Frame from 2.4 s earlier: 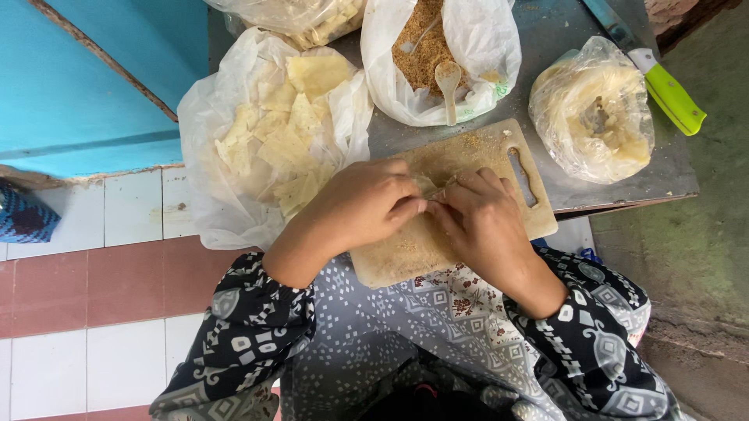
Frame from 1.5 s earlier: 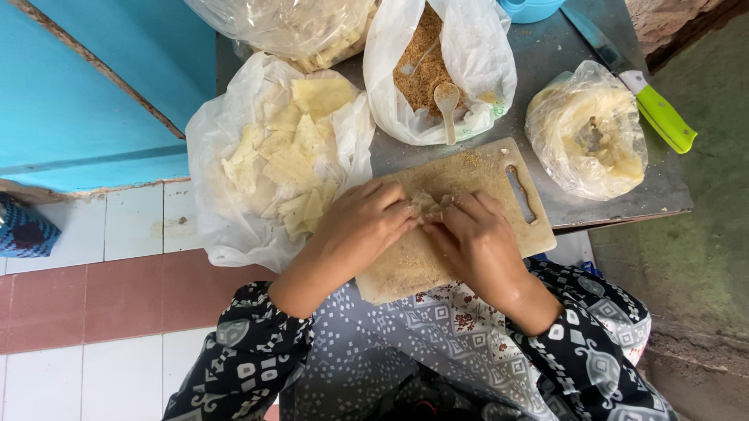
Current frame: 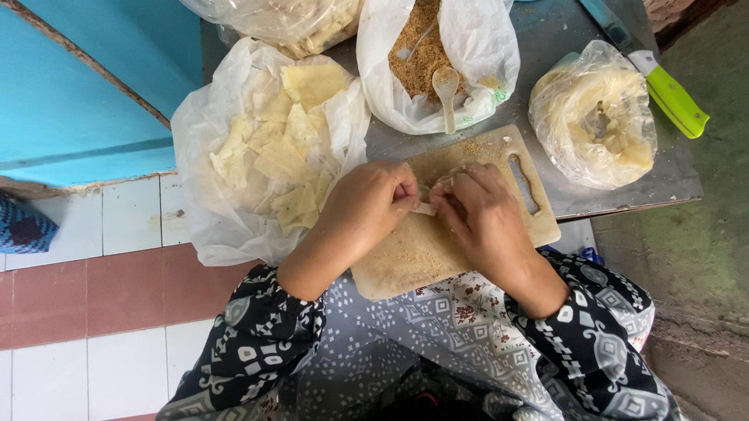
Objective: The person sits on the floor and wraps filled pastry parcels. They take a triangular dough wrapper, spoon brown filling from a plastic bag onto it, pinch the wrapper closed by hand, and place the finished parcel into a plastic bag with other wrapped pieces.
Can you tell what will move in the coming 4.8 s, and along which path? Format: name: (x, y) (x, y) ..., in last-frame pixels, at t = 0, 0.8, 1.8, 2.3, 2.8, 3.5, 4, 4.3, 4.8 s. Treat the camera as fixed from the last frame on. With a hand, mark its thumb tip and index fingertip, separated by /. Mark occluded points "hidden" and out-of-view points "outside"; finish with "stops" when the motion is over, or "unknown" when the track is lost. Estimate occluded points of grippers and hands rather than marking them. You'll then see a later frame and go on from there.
rolled pastry parcel: (427, 202) (418, 221) (419, 209) (391, 172) hidden hidden hidden hidden hidden
pale dough wrapper: hidden hidden hidden hidden hidden hidden (272, 103) (287, 130) (253, 126)
pale dough wrapper: (314, 83) (314, 83) (314, 83) (314, 83) (314, 83) (314, 83) (301, 87) (313, 114) (368, 70)
left hand: (414, 198)/(406, 193) (410, 227)/(401, 223) (379, 199)/(375, 153) (85, 150)/(86, 125) (186, 151)/(190, 145) (257, 136)/(263, 120) (286, 138)/(277, 113) (282, 135)/(284, 118) (233, 137)/(240, 125)
right hand: (435, 206)/(440, 195) (429, 227)/(433, 220) (433, 233)/(424, 191) (405, 168)/(397, 112) (271, 9)/outside (311, 70)/(307, 38) (297, 123)/(295, 85) (306, 124)/(308, 83) (380, 58)/(381, 38)

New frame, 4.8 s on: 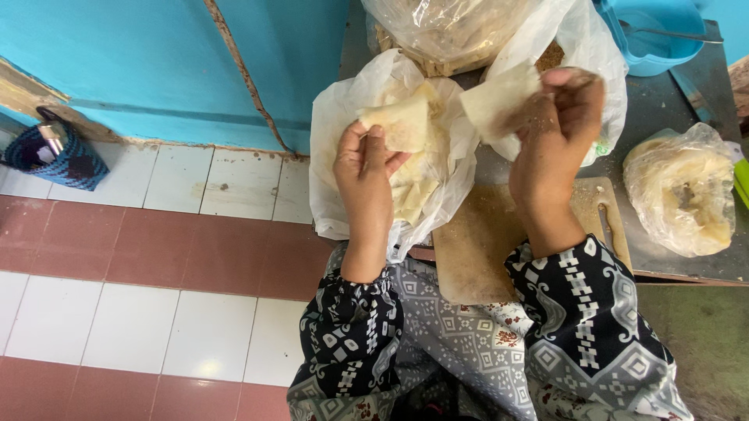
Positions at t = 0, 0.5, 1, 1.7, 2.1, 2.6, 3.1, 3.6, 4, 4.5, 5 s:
pale dough wrapper: (398, 123) (484, 185) (545, 245) (577, 256) (546, 246) (535, 244) stops
pale dough wrapper: (501, 101) (544, 148) (583, 191) hidden hidden (576, 209) (584, 199) (598, 209) (608, 216) hidden hidden
white plastic spoon: (555, 137) (555, 137) (555, 137) (555, 137) (555, 137) (555, 137) (555, 137) (562, 125) (560, 123) (588, 156) (553, 253)
left hand: (378, 128)/(384, 120) (465, 184)/(458, 172) (529, 228)/(531, 218) (574, 253)/(582, 224) (519, 247)/(533, 205) (505, 239)/(501, 226) (509, 237)/(506, 234) (507, 237)/(508, 223) (506, 236)/(508, 219) (501, 236)/(505, 216) (506, 241)/(509, 213)
right hand: (535, 94)/(547, 78) (514, 163)/(495, 145) (604, 229)/(601, 214) (694, 199)/(677, 195) (720, 213)/(694, 210) (565, 254)/(542, 219) (593, 228)/(573, 196) (584, 141)/(588, 136) (609, 122)/(599, 126) (656, 164)/(646, 164) (612, 275)/(608, 269)

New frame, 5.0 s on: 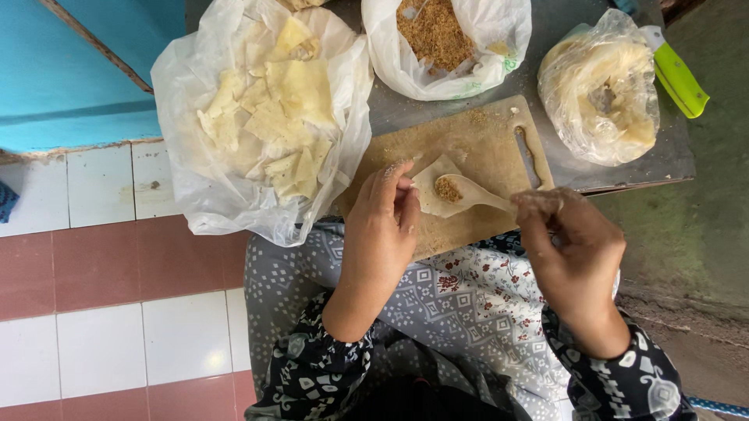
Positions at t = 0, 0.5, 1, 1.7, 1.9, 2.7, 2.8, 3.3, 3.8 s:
pale dough wrapper: hidden hidden hidden (501, 105) (514, 111) hidden hidden hidden (553, 235)
white plastic spoon: (473, 194) (452, 210) (423, 37) (428, 107) (423, 113) (439, 10) stops
left hand: (414, 195)/(408, 163) (419, 195)/(411, 162) (426, 200)/(427, 154) (431, 195)/(424, 174) (430, 197)/(425, 184) (429, 194)/(425, 186) (429, 194)/(425, 184) (430, 199)/(432, 187) (431, 220)/(433, 197)
right hand: (529, 208)/(524, 202) (483, 272)/(469, 251) (491, 110)/(464, 54) (479, 88)/(470, 70) (482, 91)/(481, 87) (468, 190)/(477, 155) (465, 184)/(467, 143) (456, 207)/(451, 166) (457, 207)/(475, 179)

